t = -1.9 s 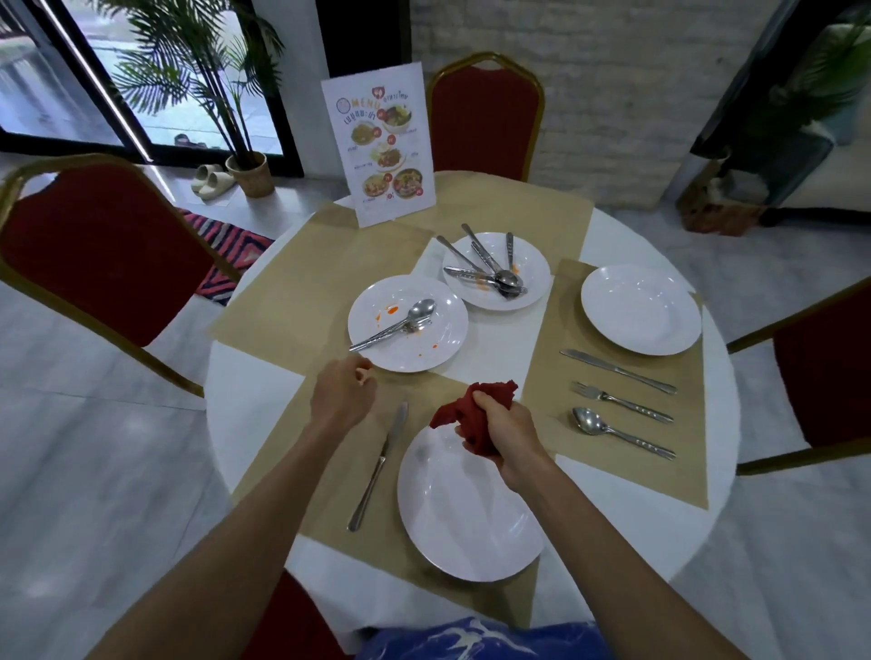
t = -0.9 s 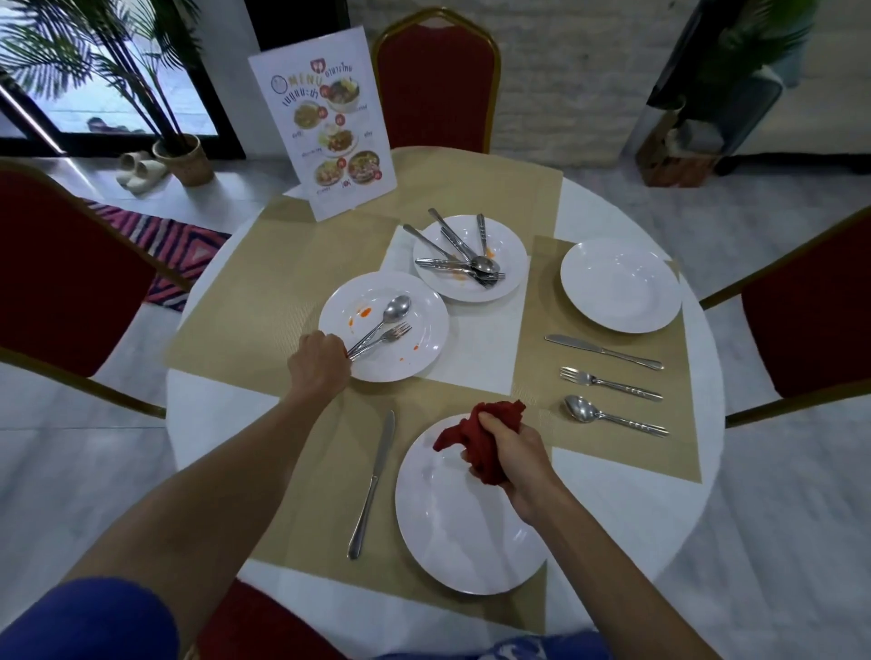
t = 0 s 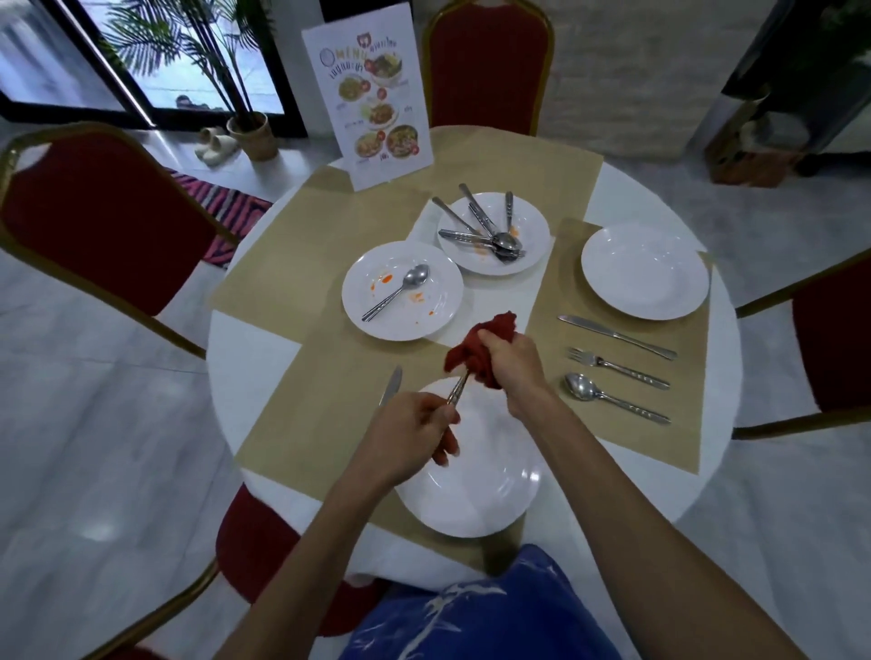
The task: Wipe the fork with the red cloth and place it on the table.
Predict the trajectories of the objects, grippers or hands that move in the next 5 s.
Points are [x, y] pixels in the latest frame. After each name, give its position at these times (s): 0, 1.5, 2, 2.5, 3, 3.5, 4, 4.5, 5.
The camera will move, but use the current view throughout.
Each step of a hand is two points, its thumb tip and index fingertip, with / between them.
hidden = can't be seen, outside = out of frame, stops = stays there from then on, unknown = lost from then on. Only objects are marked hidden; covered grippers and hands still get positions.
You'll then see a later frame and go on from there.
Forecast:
red cloth: [480, 347] [414, 430] [412, 453] [389, 444] [391, 414] [394, 409] [398, 406] stops
steel fork: [457, 386] [400, 412] [376, 421] [288, 388] [330, 416] [335, 407] [339, 406] [343, 412] [340, 414]
left hand: [449, 407]/[458, 426] [375, 372]/[384, 382] [335, 375]/[343, 386] [301, 377]/[305, 386] [339, 422]/[330, 415] [338, 410]/[333, 407] [339, 404]/[333, 408] [344, 408]/[337, 412] [359, 434]/[353, 438]
right hand: [481, 337]/[474, 344] [399, 421]/[391, 421] [398, 446]/[390, 447] [376, 436]/[372, 441] [380, 404]/[378, 407] [384, 397]/[382, 400] [384, 395]/[387, 396] stops

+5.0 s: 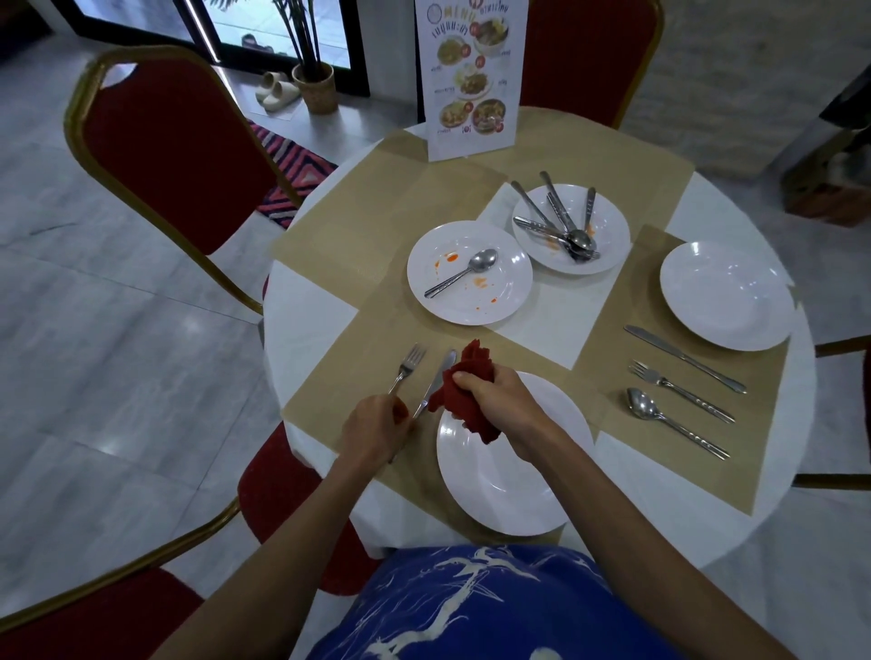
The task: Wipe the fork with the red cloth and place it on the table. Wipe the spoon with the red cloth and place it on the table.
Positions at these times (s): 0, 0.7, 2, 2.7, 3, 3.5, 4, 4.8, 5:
red cloth: [467, 389] [469, 386] [554, 337] [538, 375] [513, 424] [566, 316] [483, 361] [444, 356] [428, 368]
steel spoon: [461, 272] [461, 272] [499, 276] [470, 353] [489, 374] [527, 358] [478, 375] [414, 302] [395, 313]
left hand: [410, 411]/[403, 413] [413, 391]/[404, 393] [487, 297]/[483, 314] [449, 338]/[438, 351] [496, 351]/[489, 353] [508, 369]/[497, 398] [473, 313]/[475, 333] [412, 317]/[413, 325] [392, 324]/[392, 324]
right hand: [457, 374]/[455, 375] [459, 370]/[456, 373] [577, 314]/[542, 325] [523, 379]/[514, 368] [504, 433]/[495, 413] [559, 310]/[556, 308] [474, 359]/[468, 356] [427, 358]/[415, 352] [416, 372]/[409, 364]

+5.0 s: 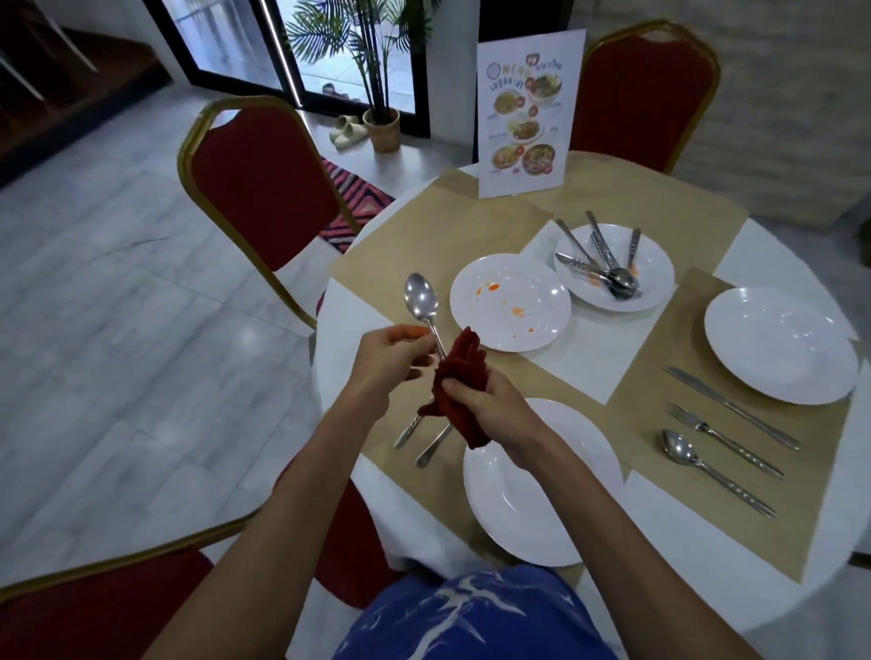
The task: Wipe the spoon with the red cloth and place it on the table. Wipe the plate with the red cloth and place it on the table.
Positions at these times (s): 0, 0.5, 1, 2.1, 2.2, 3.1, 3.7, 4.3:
red cloth: [460, 384] [452, 399] [458, 394] [473, 385] [475, 383] [594, 379] [565, 346] [514, 369]
steel spoon: [434, 331] [404, 333] [401, 379] [398, 376] [398, 385] stops
white plate: [510, 302] [510, 302] [510, 302] [510, 302] [510, 302] [506, 311] [544, 384] [564, 373]
left hand: [431, 339]/[431, 340] [416, 343]/[416, 350] [400, 394]/[391, 383] [392, 368]/[387, 370] [404, 350]/[404, 358] [467, 317]/[459, 303] [477, 323]/[490, 343] [477, 308]/[501, 333]
right hand: [448, 386]/[443, 378] [440, 398]/[436, 392] [444, 394]/[442, 393] [457, 376]/[461, 371] [464, 374]/[464, 369] [599, 359]/[611, 373] [557, 354]/[564, 364] [523, 413]/[515, 386]

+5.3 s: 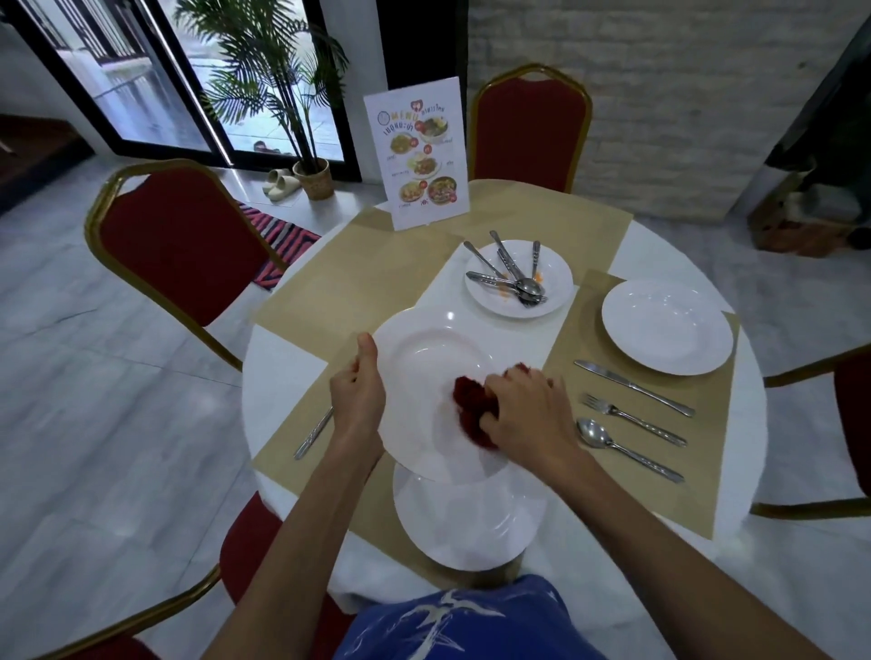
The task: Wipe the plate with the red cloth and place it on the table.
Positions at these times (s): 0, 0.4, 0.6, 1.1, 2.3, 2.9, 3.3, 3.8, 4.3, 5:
red cloth: [478, 406] [466, 362] [426, 408] [481, 392] [449, 371] [435, 370] [499, 368] [537, 374] [540, 350] [543, 408]
white plate: [446, 395] [461, 394] [454, 379] [444, 368] [501, 413] [473, 434] [441, 370] [480, 399] [478, 344] [531, 475]
left hand: [363, 332]/[395, 361] [374, 330]/[398, 359] [370, 320]/[399, 345] [352, 309]/[386, 331] [408, 343]/[436, 372] [421, 323]/[436, 355] [390, 285]/[387, 333] [386, 316]/[420, 341] [389, 284]/[419, 315] [490, 368]/[483, 406]
right hand: [492, 407]/[492, 397] [481, 371]/[490, 352] [440, 413]/[444, 401] [491, 410]/[475, 395] [449, 388]/[443, 366] [439, 382]/[429, 324] [496, 364]/[500, 371] [528, 376]/[537, 367] [539, 345]/[542, 348] [541, 409]/[559, 397]

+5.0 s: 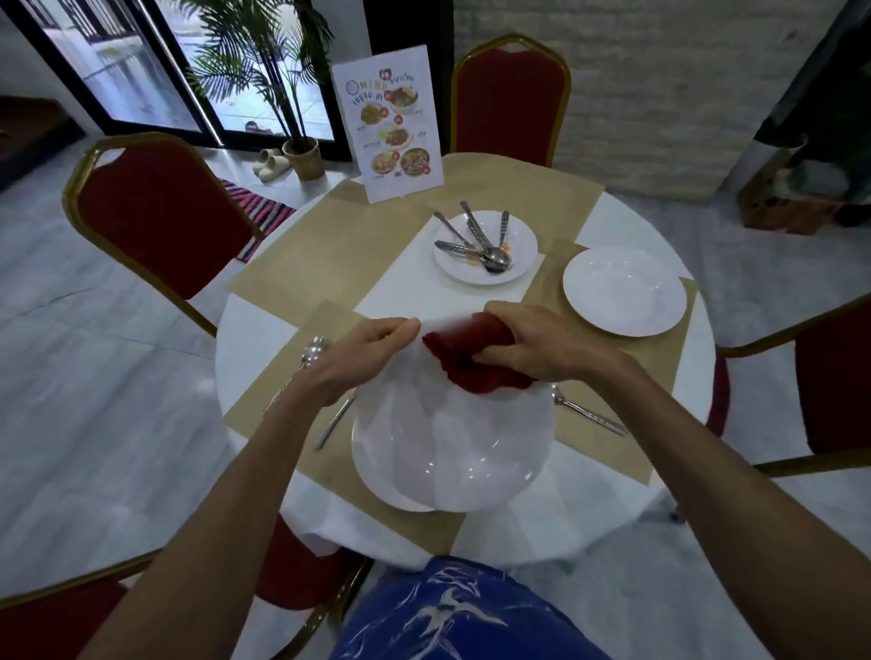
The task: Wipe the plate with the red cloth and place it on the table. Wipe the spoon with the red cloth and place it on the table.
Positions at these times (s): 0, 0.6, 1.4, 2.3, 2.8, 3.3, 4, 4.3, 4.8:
red cloth: [474, 352] [455, 374] [346, 274] [347, 269] [379, 265] [477, 278] [532, 285] [540, 289] [509, 246]
white plate: [459, 412] [424, 353] [314, 269] [302, 269] stops
steel spoon: [474, 252] [474, 252] [474, 252] [474, 252] [474, 252] [474, 252] [478, 252] [478, 251] [484, 267]
left hand: [420, 312]/[421, 353] [345, 358]/[363, 348] [268, 296]/[272, 303] [258, 293]/[267, 301] [360, 255]/[366, 261] [471, 259]/[464, 258] [460, 243]/[461, 242] [461, 245]/[457, 244] [476, 262]/[483, 261]
right hand: [472, 353]/[488, 342] [455, 370]/[463, 376] [344, 269]/[348, 274] [348, 255]/[355, 262] [381, 251]/[384, 255] [469, 277]/[469, 269] [543, 279]/[532, 274] [551, 282]/[540, 277] [519, 235]/[502, 239]

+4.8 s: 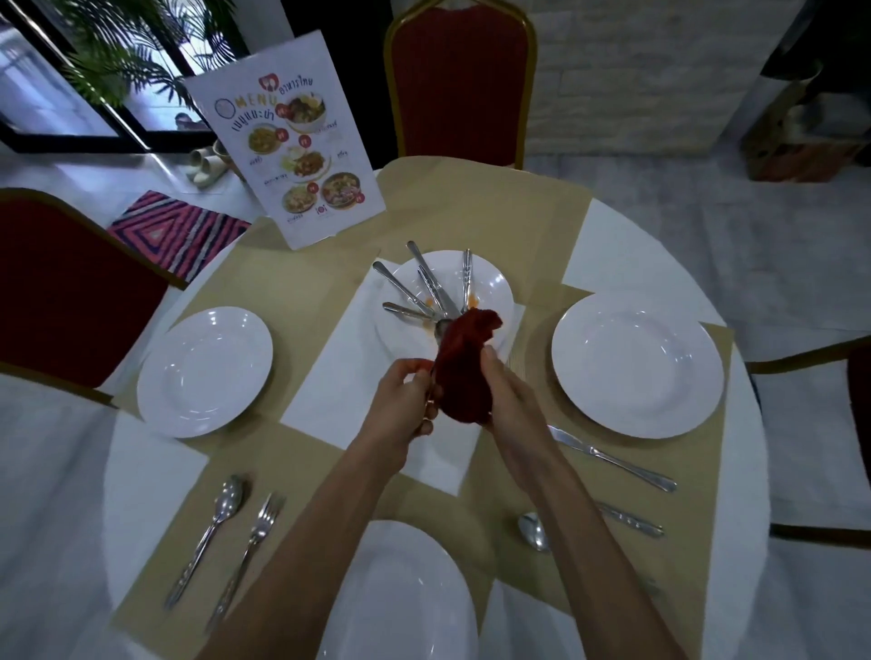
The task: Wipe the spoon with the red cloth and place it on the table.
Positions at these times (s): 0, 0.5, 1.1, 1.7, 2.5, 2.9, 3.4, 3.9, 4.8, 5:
red cloth: [465, 365] [478, 353] [407, 408] [401, 460] [387, 491] [407, 463] [357, 493] [281, 634] outside [429, 578]
steel spoon: [437, 374] [434, 425] [390, 441] [339, 512] [330, 534] [364, 534] [362, 544] [237, 573] [225, 541] [302, 592]
left hand: [423, 374]/[435, 369] [415, 461]/[426, 442] [384, 453]/[398, 469] [318, 524]/[310, 558] [302, 526]/[301, 569] [336, 542]/[361, 572] [310, 541]/[329, 576] [172, 495]/[209, 511] [229, 524]/[253, 531] [294, 573]/[330, 591]
right hand: [478, 351]/[454, 351] [477, 363]/[486, 350] [420, 407]/[394, 415] [393, 472]/[398, 428] [387, 509]/[387, 468] [403, 459]/[407, 449] [352, 502]/[348, 486] [260, 626]/[265, 629] [366, 655]/[365, 640] [455, 562]/[408, 519]

